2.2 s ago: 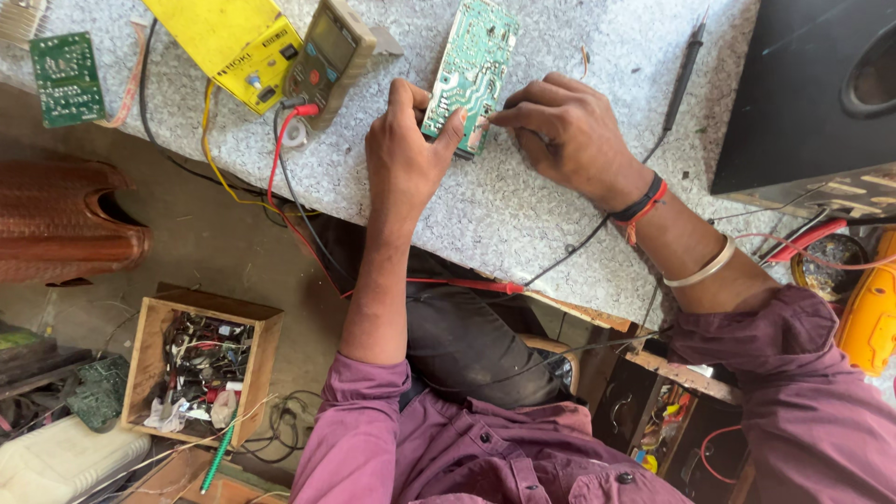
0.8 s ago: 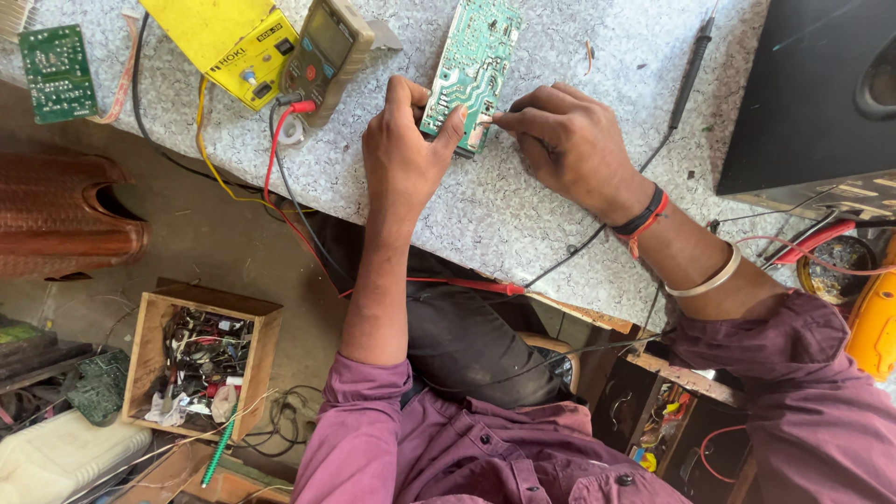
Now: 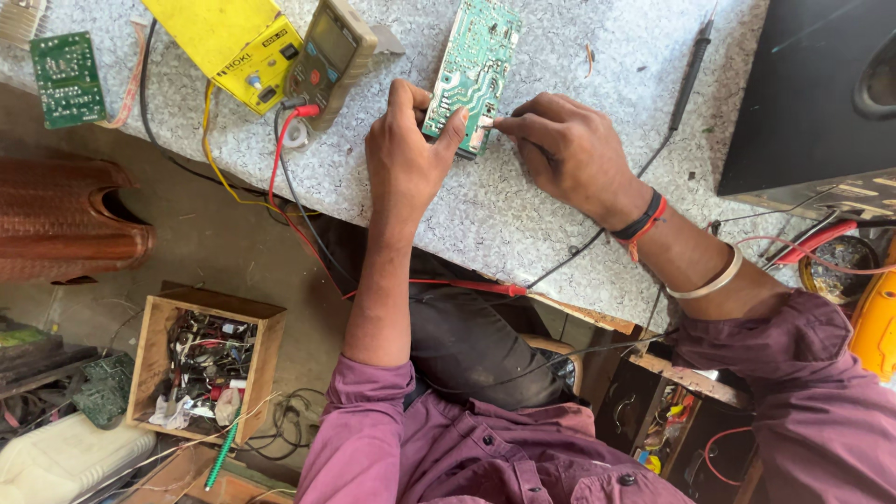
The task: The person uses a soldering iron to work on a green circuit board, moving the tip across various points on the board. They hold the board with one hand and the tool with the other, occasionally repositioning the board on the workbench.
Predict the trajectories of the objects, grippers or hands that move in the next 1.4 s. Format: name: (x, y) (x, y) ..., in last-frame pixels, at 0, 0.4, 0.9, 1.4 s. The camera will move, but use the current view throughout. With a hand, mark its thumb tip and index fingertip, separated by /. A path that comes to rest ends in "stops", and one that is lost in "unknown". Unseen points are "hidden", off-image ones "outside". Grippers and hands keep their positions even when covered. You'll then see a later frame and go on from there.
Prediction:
small thin metal tool: (489, 126) (483, 123) (491, 108) (491, 110)
left hand: (469, 111)/(427, 107) (464, 109)/(425, 100) (469, 108)/(425, 70) (481, 118)/(431, 75)
right hand: (520, 137)/(499, 127) (514, 137)/(491, 123) (528, 121)/(501, 106) (530, 124)/(508, 113)

